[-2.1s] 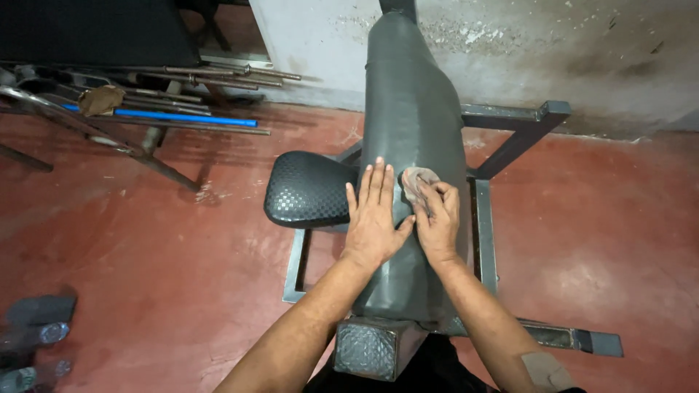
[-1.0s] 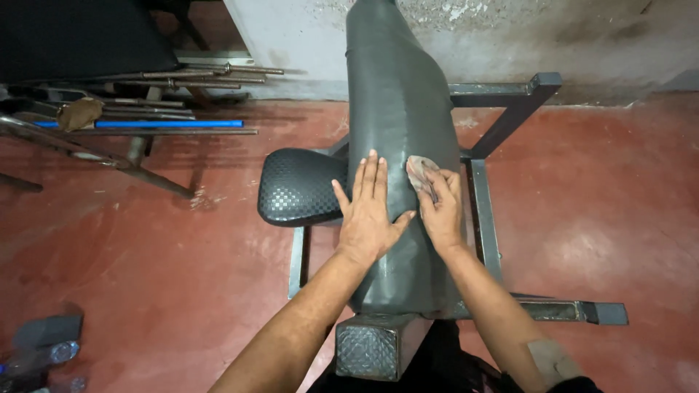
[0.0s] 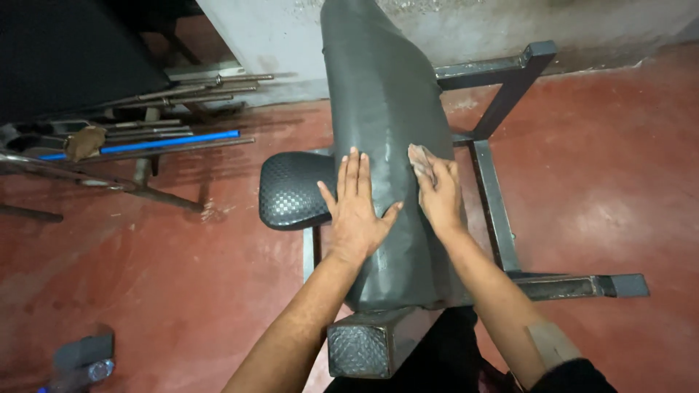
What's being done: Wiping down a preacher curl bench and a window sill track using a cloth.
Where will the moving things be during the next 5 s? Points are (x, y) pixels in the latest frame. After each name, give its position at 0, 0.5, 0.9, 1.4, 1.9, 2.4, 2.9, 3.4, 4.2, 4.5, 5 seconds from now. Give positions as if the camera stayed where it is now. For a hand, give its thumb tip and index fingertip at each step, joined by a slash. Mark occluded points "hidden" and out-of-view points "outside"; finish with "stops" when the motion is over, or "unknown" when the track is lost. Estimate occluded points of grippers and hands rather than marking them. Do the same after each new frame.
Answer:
gray-beige cleaning cloth: (421, 162) (428, 176) (411, 196) (415, 240) (424, 241) (423, 239) (445, 227) (446, 245) (442, 205) (453, 201) (450, 197)
left hand: (399, 207)/(360, 155) (401, 208)/(362, 158) (390, 193)/(368, 156) (402, 197)/(380, 159) (405, 201)/(388, 163) (415, 240)/(413, 202) (415, 242)/(418, 218) (412, 241)/(412, 218) (415, 234)/(416, 209) (415, 231)/(416, 203) (413, 228)/(414, 203)
right hand: (419, 171)/(422, 153) (422, 189)/(431, 171) (406, 221)/(411, 198) (419, 264)/(416, 249) (422, 265)/(423, 253) (417, 267)/(422, 247) (440, 242)/(451, 226) (445, 248)/(455, 233) (441, 220)/(442, 203) (454, 205)/(455, 195) (454, 200)/(457, 188)

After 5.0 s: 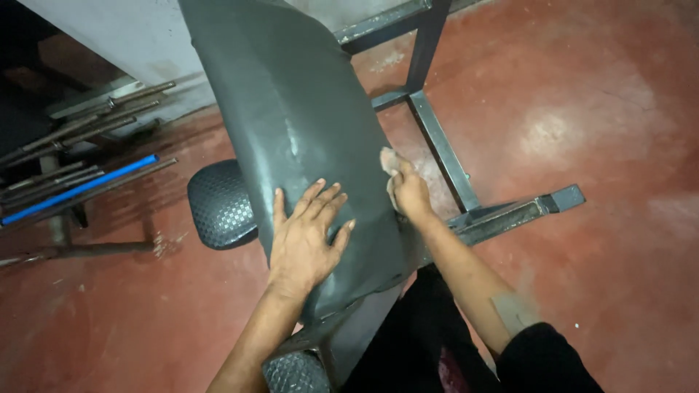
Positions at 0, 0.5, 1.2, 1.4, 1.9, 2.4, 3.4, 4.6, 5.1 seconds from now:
gray-beige cleaning cloth: (391, 169) (354, 153) (301, 180) (274, 144) (286, 171) (283, 182) (280, 250) (271, 220) (261, 190)
left hand: (349, 226)/(343, 197) (358, 221)/(313, 169) (294, 216)/(265, 168) (287, 214)/(259, 171) (283, 219)/(274, 177) (272, 228)/(233, 205) (318, 269)/(281, 242) (305, 244)/(279, 216) (301, 214)/(284, 186)
right hand: (395, 172)/(395, 158) (351, 171)/(347, 160) (317, 210)/(286, 191) (278, 175)/(256, 148) (300, 211)/(278, 184) (288, 212)/(269, 179) (308, 218)/(294, 185) (298, 184)/(287, 159) (305, 180)/(295, 153)

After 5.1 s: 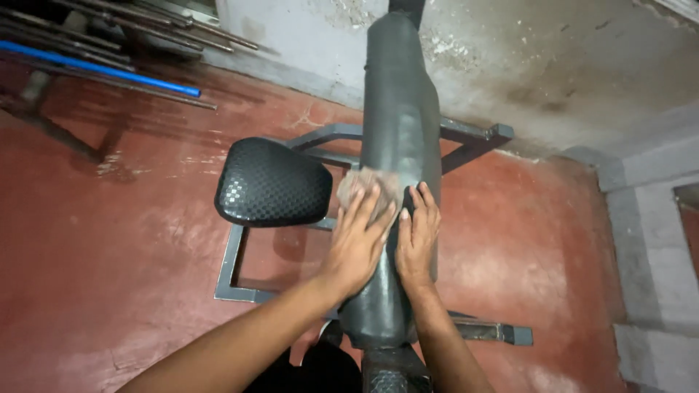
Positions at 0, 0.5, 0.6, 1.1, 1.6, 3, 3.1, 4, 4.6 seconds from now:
gray-beige cleaning cloth: (369, 192) (376, 159) (378, 192) (358, 201) (381, 303) (428, 273) (426, 276) (436, 257) (439, 199)
left hand: (385, 238)/(394, 207) (393, 192)/(400, 162) (390, 237)/(403, 207) (368, 225)/(360, 197) (364, 351)/(395, 345) (408, 308)/(414, 269) (406, 313)/(410, 280) (424, 269)/(444, 245) (468, 177)/(477, 140)
right hand: (405, 214)/(414, 189) (406, 216)/(414, 192) (407, 219)/(412, 195) (407, 219)/(410, 196) (401, 220)/(404, 196) (428, 280)/(430, 262) (425, 282)/(428, 265) (455, 249)/(450, 246) (446, 198)/(444, 188)

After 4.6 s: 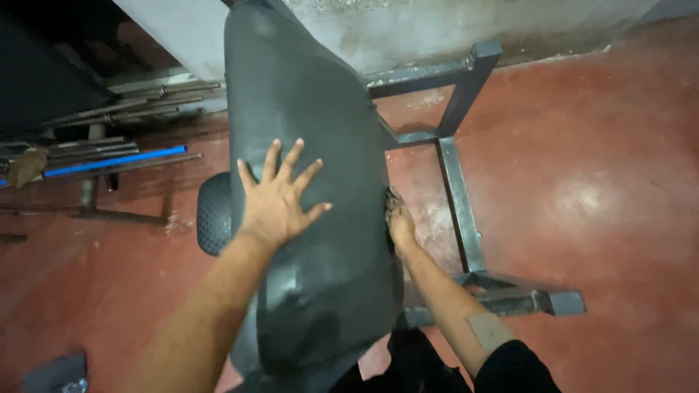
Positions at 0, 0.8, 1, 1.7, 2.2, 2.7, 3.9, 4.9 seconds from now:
gray-beige cleaning cloth: (391, 204) (368, 141) (335, 131) (273, 74) (282, 60) (323, 75) (340, 119) (384, 283)
left hand: (326, 208)/(317, 161) (332, 195)/(326, 151) (331, 191)/(313, 134) (326, 169)/(269, 116) (326, 140)/(273, 82) (342, 136)/(308, 77) (324, 119)/(315, 75) (365, 264)/(358, 227)
right hand: (395, 201)/(393, 189) (368, 140)/(372, 129) (333, 138)/(326, 118) (256, 87)/(244, 64) (285, 73)/(272, 57) (334, 83)/(324, 71) (338, 134)/(332, 125) (397, 300)/(391, 273)

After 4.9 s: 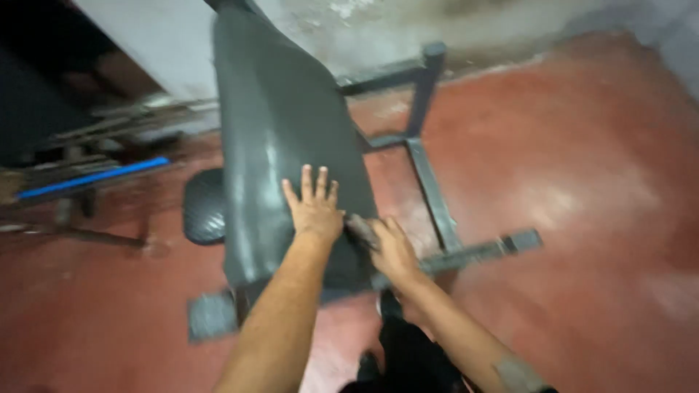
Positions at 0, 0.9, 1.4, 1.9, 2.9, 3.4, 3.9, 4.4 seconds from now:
gray-beige cleaning cloth: (362, 230) (408, 274) (376, 310) (385, 326) (443, 292) (416, 299) (386, 307) (361, 313)
left hand: (343, 213)/(335, 181) (396, 308)/(383, 264) (356, 359)/(342, 304) (376, 348)/(358, 307) (370, 341)/(364, 297) (369, 338)/(363, 295) (368, 328)/(353, 295) (341, 369)/(337, 341)
right hand: (374, 245)/(368, 221) (416, 290)/(429, 255) (356, 344)/(362, 302) (373, 339)/(371, 303) (440, 300)/(442, 278) (426, 313)/(416, 300) (375, 328)/(371, 304) (340, 337)/(339, 316)

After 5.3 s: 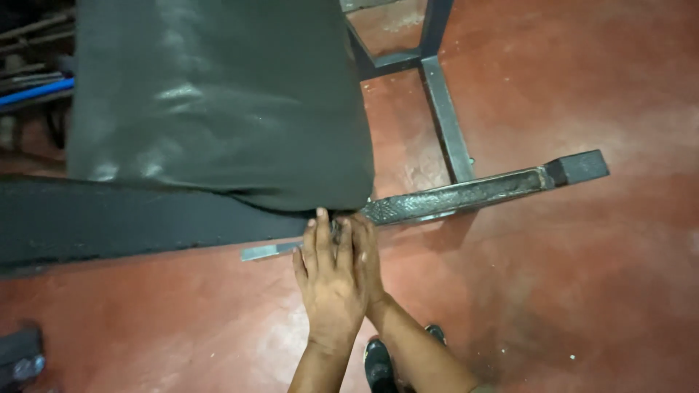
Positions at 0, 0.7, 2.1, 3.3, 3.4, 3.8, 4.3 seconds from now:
gray-beige cleaning cloth: hidden (423, 209) hidden (442, 198) (436, 204) (452, 206) (408, 218)
left hand: (360, 255)/(342, 221) (397, 260)/(391, 201) (397, 251)/(397, 202) (400, 253)/(410, 209) (400, 253)/(407, 208) (411, 257)/(404, 202) (399, 246)/(398, 191)
right hand: (332, 246)/(343, 221) (407, 237)/(416, 206) (407, 223)/(406, 206) (437, 211)/(441, 188) (431, 225)/(430, 204) (449, 223)/(447, 202) (406, 237)/(402, 218)

